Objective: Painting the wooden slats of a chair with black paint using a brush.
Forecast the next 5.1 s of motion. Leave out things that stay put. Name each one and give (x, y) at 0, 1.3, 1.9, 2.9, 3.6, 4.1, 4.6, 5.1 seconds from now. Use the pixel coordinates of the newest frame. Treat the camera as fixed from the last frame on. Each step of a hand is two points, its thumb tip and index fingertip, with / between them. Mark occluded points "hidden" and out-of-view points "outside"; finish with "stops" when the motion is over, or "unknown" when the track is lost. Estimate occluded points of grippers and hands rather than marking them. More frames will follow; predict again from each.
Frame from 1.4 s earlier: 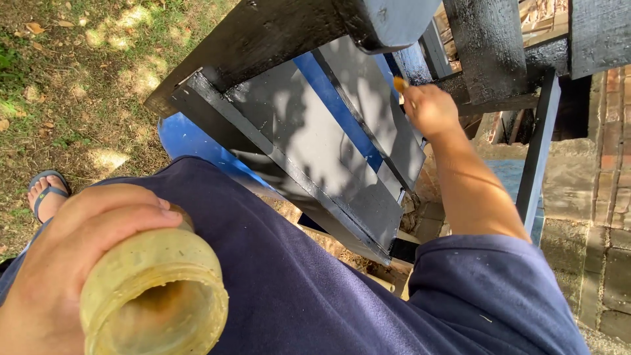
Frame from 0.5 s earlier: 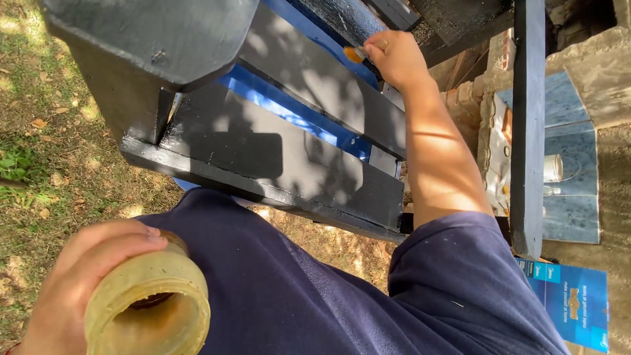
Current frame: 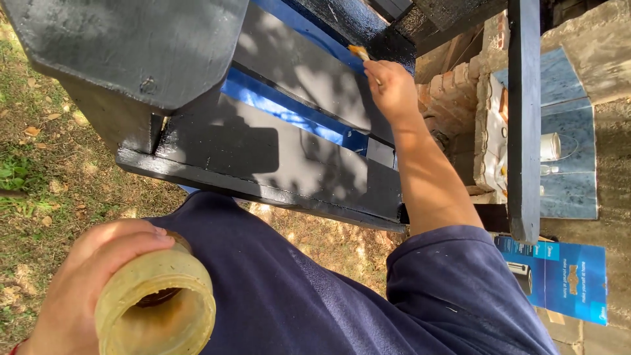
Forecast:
yellowish translucent jar: (157, 296) (172, 258) (172, 250) (180, 241) (190, 236) (191, 234) (188, 231) (164, 238)
wooden-handled paintbrush: (368, 61) (378, 70) (432, 92) (411, 80) (403, 64) (420, 88) (406, 75) (406, 79)
left hand: (162, 302)/(168, 243) (178, 269)/(187, 216) (178, 255)/(187, 212) (184, 236)/(194, 207) (196, 228)/(206, 203) (191, 230)/(203, 200) (188, 228)/(198, 198) (186, 247)/(181, 202)
right hand: (371, 73)/(367, 65) (381, 77)/(378, 72) (444, 95)/(438, 88) (423, 78)/(420, 79) (407, 74)/(405, 67) (423, 97)/(421, 90) (410, 82)/(406, 73) (408, 88)/(402, 80)

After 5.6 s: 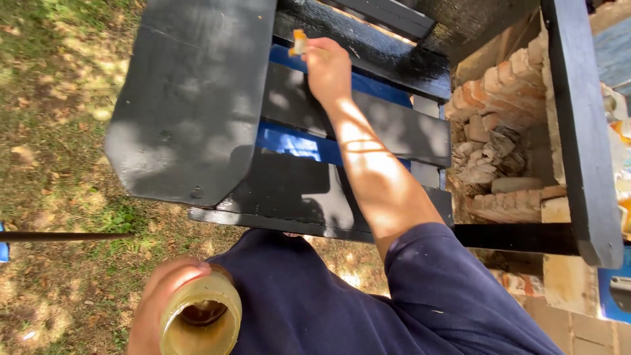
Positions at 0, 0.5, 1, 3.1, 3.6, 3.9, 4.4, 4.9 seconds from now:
yellowish translucent jar: (202, 310) (207, 295) (223, 283) (201, 298) (200, 301) (199, 303) (197, 306) (179, 335)
wooden-handled paintbrush: (307, 48) (361, 65) hidden (303, 4) (457, 65) (449, 49) (327, 2) (357, 35)
left hand: (208, 302)/(210, 271) (236, 305)/(214, 262) (237, 294)/(225, 252) (222, 303)/(199, 272) unknown
right hand: (313, 55)/(304, 48) (370, 68)/(363, 65) (473, 83)/(472, 86) (336, 10)/(324, 9) (470, 49)/(476, 55) (455, 39)/(461, 45) outside outside

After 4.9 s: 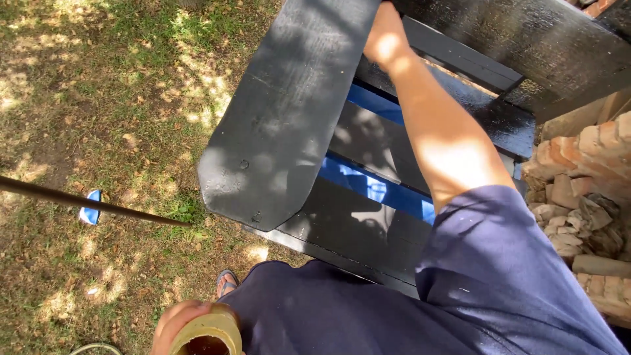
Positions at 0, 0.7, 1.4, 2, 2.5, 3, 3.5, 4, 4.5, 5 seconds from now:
yellowish translucent jar: (208, 333) (255, 324) (228, 348) (246, 318) (270, 317) (313, 325) (377, 312) (396, 312) (444, 322) (453, 314)
wooden-handled paintbrush: (430, 82) (466, 130) (350, 87) (429, 120) (553, 163) (549, 219) outside outside outside outside
left hand: (211, 336)/(208, 305) (259, 349)/(263, 284) outside/(236, 305) (278, 350)/(247, 290) (297, 348)/(278, 284) (314, 354)/(324, 285) (382, 325)/(392, 274) (408, 302)/(411, 269) (464, 300)/(464, 288) (464, 302)/(470, 272)
right hand: (367, 34)/(364, 41) (473, 132)/(469, 130) (358, 85)/(365, 90) (433, 130)/(429, 129) (552, 171)/(545, 163) (568, 231)/(572, 227) outside outside outside outside

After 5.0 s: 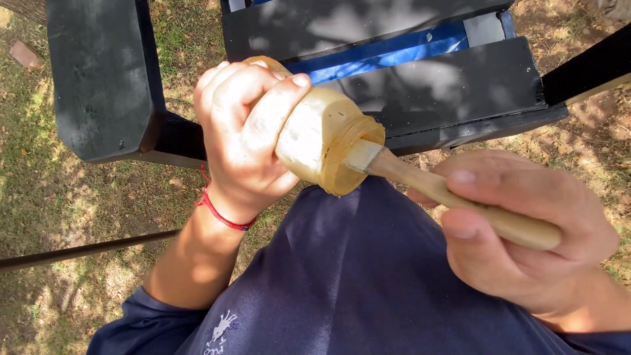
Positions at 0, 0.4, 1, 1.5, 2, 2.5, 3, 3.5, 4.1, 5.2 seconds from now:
yellowish translucent jar: (315, 130) (311, 133) (309, 127) (307, 126) (280, 114) (263, 188) (237, 258) (241, 264) (240, 258) (247, 243)
wooden-handled paintbrush: (414, 177) (381, 169) (376, 155) (365, 148) (360, 43) outside outside outside (239, 4) outside
left hand: (311, 111)/(304, 78) (302, 103)/(299, 84) (300, 107)/(296, 79) (302, 115)/(294, 80) (301, 129)/(271, 101) (277, 194)/(240, 162) (262, 255)/(214, 233) (268, 263)/(219, 236) (263, 255)/(217, 231) (272, 245)/(235, 214)
right hand: (449, 213)/(467, 175) (389, 180)/(403, 159) (392, 186)/(370, 171) (360, 183)/(364, 158) (402, 21)/(398, 14) outside outside outside outside outside

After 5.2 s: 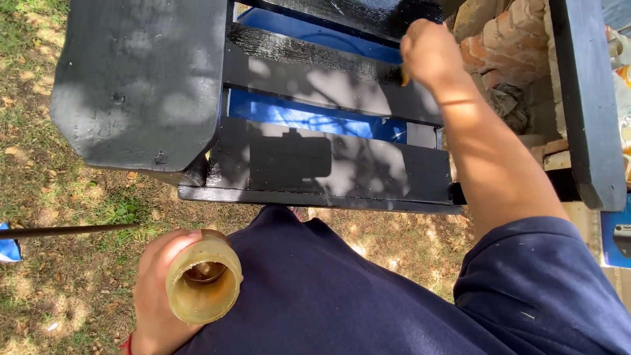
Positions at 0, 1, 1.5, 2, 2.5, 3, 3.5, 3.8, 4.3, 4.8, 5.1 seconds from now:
yellowish translucent jar: (203, 277) (207, 270) (209, 269) (214, 269) (219, 265) (220, 270) (221, 271) (221, 272) (209, 288) (193, 310) (185, 319)
wooden-handled paintbrush: (405, 71) (435, 73) (466, 77) (457, 74) (474, 62) (443, 77) (444, 87) (458, 87) (325, 45) (298, 42) (281, 40)
left hand: (230, 282)/(197, 239) (228, 279)/(206, 230) (230, 277)/(208, 230) (230, 279)/(219, 232) (237, 279)/(225, 228) (239, 282)/(227, 233) (240, 279)/(227, 233) (239, 279)/(227, 234) (227, 287)/(207, 249) (220, 308)/(185, 271) (215, 315)/(173, 280)
right hand: (410, 35)/(412, 51) (443, 49)/(437, 62) (465, 75)/(453, 77) (466, 59)/(459, 65) (499, 56)/(492, 55) (463, 64)/(447, 75) (457, 71)/(448, 81) (467, 57)/(467, 74) (329, 26)/(322, 40) (273, 0)/(265, 17) (259, 22)/(256, 38)

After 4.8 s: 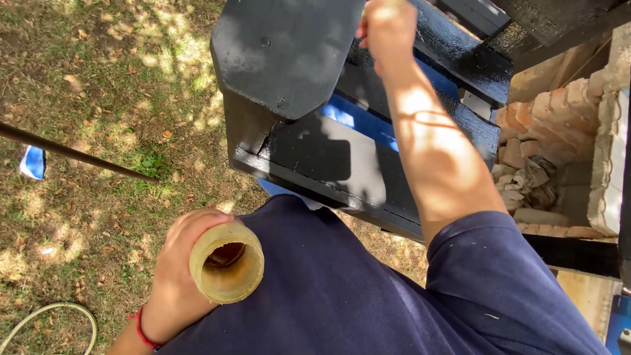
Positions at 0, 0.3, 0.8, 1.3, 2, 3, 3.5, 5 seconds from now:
yellowish translucent jar: (227, 260) (220, 265) (225, 265) (224, 267) (217, 266) (219, 263) (221, 263) (250, 244)
wooden-handled paintbrush: (383, 53) (369, 46) (344, 34) (355, 49) (360, 69) (357, 51) hidden (454, 113)
left hand: (249, 267)/(231, 222) (245, 271)/(222, 225) (253, 273)/(226, 224) (251, 273)/(226, 226) (245, 270)/(218, 227) (241, 268)/(219, 222) (244, 271)/(221, 223) (267, 259)/(267, 209)
right hand: (374, 10)/(362, 22) (357, 25)/(349, 38) (359, 31)/(351, 38) (358, 42)/(351, 45) (366, 53)/(359, 62) (371, 54)/(377, 59) outside/(356, 3) (467, 100)/(464, 107)

